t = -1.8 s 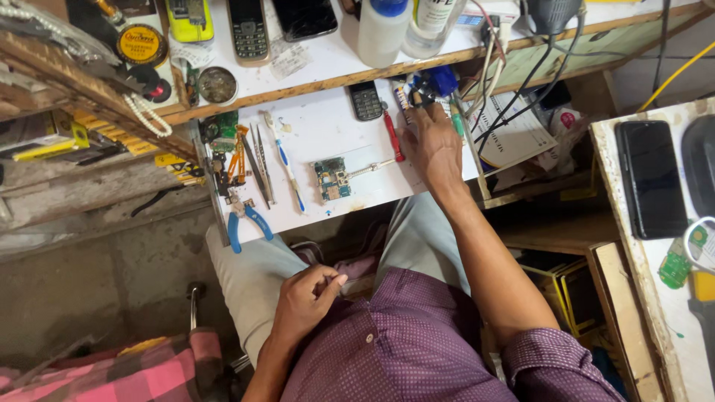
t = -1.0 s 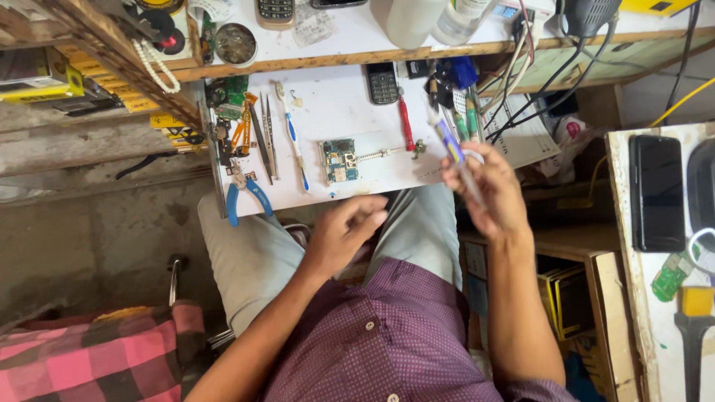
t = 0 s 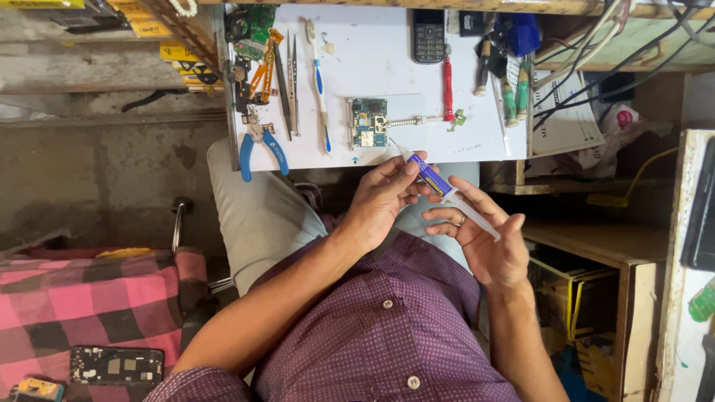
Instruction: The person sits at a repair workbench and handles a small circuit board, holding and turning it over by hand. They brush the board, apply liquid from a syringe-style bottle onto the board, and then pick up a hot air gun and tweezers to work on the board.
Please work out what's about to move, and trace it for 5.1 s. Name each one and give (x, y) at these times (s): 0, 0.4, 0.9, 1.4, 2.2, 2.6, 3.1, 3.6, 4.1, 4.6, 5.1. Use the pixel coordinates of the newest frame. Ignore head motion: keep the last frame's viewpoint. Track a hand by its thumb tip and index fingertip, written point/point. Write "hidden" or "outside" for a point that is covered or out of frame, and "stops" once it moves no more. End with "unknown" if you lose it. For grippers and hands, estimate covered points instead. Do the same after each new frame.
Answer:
purple flux paste syringe: (445, 191) (432, 185) (421, 181) (419, 181) stops
left hand: (409, 167)/(425, 158) (403, 167)/(420, 158) (391, 162)/(408, 164) (389, 163)/(407, 165) (389, 162)/(407, 163) (389, 163)/(408, 159) (389, 164)/(409, 159) (388, 164)/(408, 159) (388, 166)/(409, 160) stops
right hand: (523, 218)/(453, 179) (459, 206)/(444, 183) (444, 196)/(431, 179) (440, 196)/(428, 182) (439, 191)/(425, 183) (439, 190)/(424, 185) (439, 189)/(423, 184) (438, 191)/(422, 186) (438, 192)/(422, 187) stops

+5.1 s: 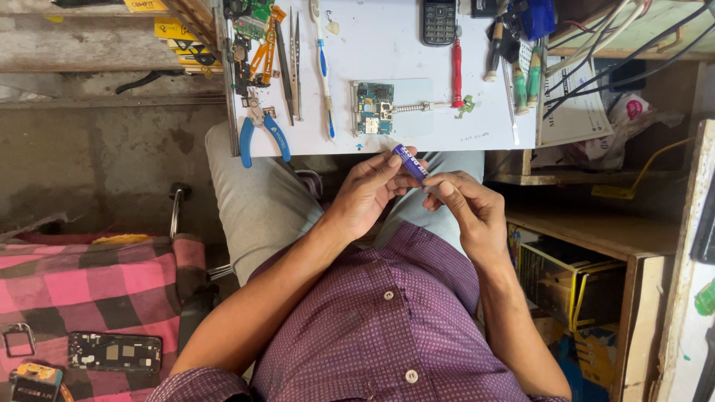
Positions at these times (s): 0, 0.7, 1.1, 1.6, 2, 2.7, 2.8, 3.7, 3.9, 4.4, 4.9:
purple flux paste syringe: (421, 174) (420, 179) (420, 178) (421, 178) (412, 191) (432, 174) (435, 175) (492, 130) (490, 123) (483, 128) (457, 61)
left hand: (391, 159)/(414, 153) (391, 163)/(413, 159) (392, 163)/(414, 159) (392, 163)/(414, 159) (383, 168)/(404, 162) (366, 159)/(368, 157) (367, 157)/(369, 151) (430, 141)/(439, 138) (429, 141)/(437, 138) (426, 141)/(436, 137) (394, 168)/(394, 161)
right hand: (443, 187)/(427, 182) (442, 192)/(426, 187) (443, 192)/(427, 185) (444, 192)/(428, 187) (421, 220)/(415, 191) (454, 201)/(439, 185) (472, 192)/(447, 180) (495, 134)/(556, 114) (493, 124)/(586, 116) (486, 126)/(581, 111) (449, 62)/outside

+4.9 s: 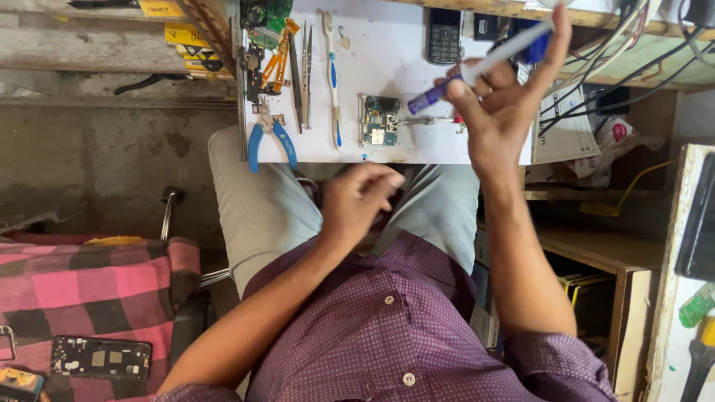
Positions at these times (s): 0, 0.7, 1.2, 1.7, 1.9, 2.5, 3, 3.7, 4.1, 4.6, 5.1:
purple flux paste syringe: (460, 79) (436, 76) (436, 77) (435, 76) (435, 76) (437, 77) (440, 77) (444, 80) (441, 77) (436, 76) (429, 77)
left hand: (395, 179)/(395, 172) (363, 150)/(361, 135) stops
right hand: (452, 80)/(567, 25) (424, 81)/(505, 15) (426, 85)/(502, 21) (422, 83)/(499, 18) (423, 84)/(499, 19) (426, 84)/(499, 23) (428, 83)/(503, 23) (433, 87)/(509, 26) (427, 84)/(504, 24) (423, 84)/(499, 21) (417, 88)/(488, 19)

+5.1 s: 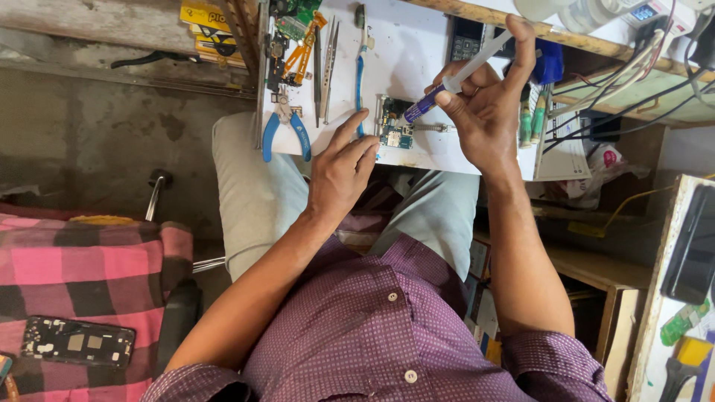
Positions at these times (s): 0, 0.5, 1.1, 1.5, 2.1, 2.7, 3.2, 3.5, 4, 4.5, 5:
purple flux paste syringe: (448, 86) (440, 89) (434, 92) (436, 91) (433, 102) (431, 103) (431, 101) stops
right hand: (433, 96)/(513, 37) (427, 99)/(496, 38) (421, 104)/(481, 43) (422, 103)/(486, 42) (419, 115)/(477, 55) (419, 116)/(473, 57) (419, 113)/(472, 55) stops

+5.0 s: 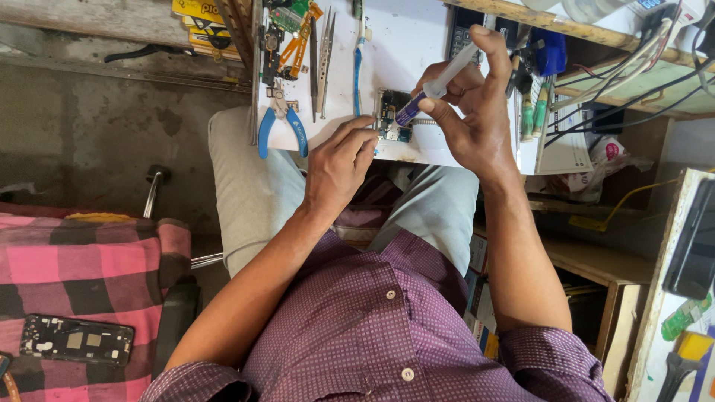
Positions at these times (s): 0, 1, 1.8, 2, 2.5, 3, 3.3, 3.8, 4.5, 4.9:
purple flux paste syringe: (431, 90) (433, 82) (439, 82) (442, 83) (448, 86) (445, 91) (445, 92) (446, 90) (446, 91) (443, 100)
right hand: (418, 104)/(476, 43) (420, 95)/(481, 33) (426, 95)/(488, 36) (429, 94)/(494, 38) (435, 96)/(504, 42) (433, 102)/(503, 48) (433, 103)/(500, 49) (433, 100)/(502, 46) (433, 101)/(502, 49) (432, 110)/(498, 57)

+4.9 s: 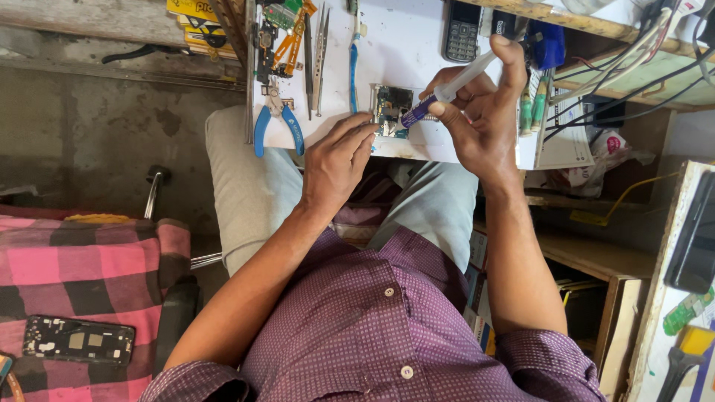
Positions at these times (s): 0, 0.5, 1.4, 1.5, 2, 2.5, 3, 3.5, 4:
purple flux paste syringe: (440, 95) (440, 94) (442, 94) (449, 95) (470, 152) (462, 153) stops
right hand: (429, 106)/(495, 50) (429, 104)/(495, 49) (432, 104)/(500, 51) (439, 103)/(516, 55) (462, 153)/(556, 145) (456, 155)/(535, 162) (450, 155)/(524, 162) stops

